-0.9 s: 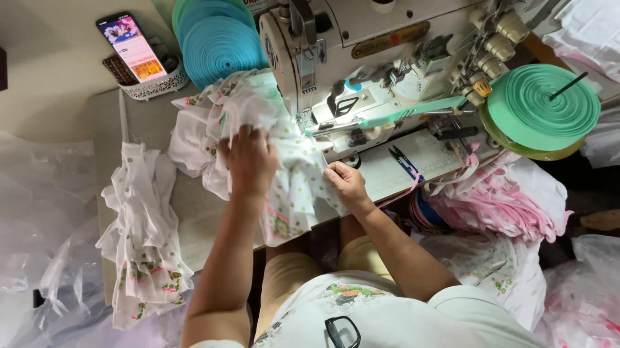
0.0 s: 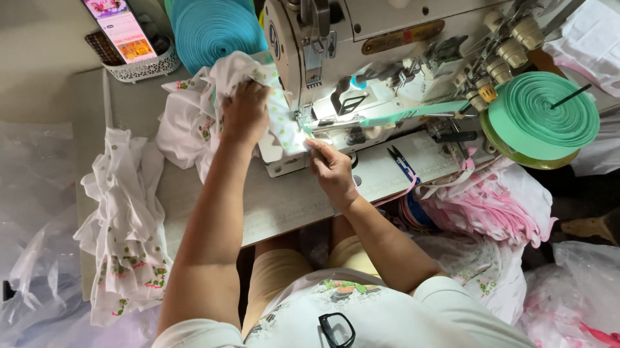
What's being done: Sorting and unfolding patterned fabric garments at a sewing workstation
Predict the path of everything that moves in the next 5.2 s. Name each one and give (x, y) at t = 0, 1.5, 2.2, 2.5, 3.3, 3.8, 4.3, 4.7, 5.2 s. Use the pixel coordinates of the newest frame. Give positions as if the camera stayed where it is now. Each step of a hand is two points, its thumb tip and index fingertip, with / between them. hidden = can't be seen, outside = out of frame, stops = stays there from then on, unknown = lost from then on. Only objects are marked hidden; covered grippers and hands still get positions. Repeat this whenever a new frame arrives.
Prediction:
white dotted garment with mint-green trim: (266, 106) (316, 185) (255, 189) (269, 195) (291, 181) (289, 176) (282, 173) (287, 170) (286, 176)
left hand: (263, 104)/(270, 93) (307, 250)/(296, 224) (222, 203)/(227, 201) (276, 183)/(274, 182) (312, 149)/(299, 126) (312, 184)/(305, 148) (282, 120)/(274, 99) (314, 221)/(322, 210) (299, 242)/(308, 203)
right hand: (313, 153)/(304, 142) (378, 183)/(392, 201) (277, 214)/(276, 197) (280, 192)/(276, 181) (340, 170)/(340, 174) (337, 173)/(338, 178) (318, 175)/(319, 182) (320, 183)/(316, 175) (326, 197)/(325, 187)

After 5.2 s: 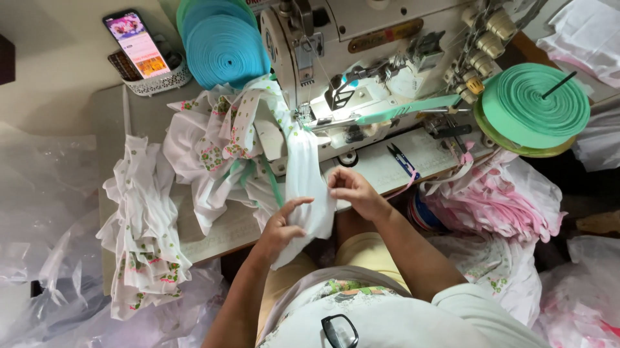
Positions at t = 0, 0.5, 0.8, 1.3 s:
white dotted garment with mint-green trim: (291, 174) (291, 174) (287, 165) (270, 137)
left hand: (304, 236)/(312, 199) (288, 237)/(304, 213) (276, 196)/(290, 178) (253, 134)/(246, 102)
right hand: (329, 192)/(328, 183) (338, 201)/(331, 189) (333, 176)/(326, 161) (314, 151)/(309, 138)

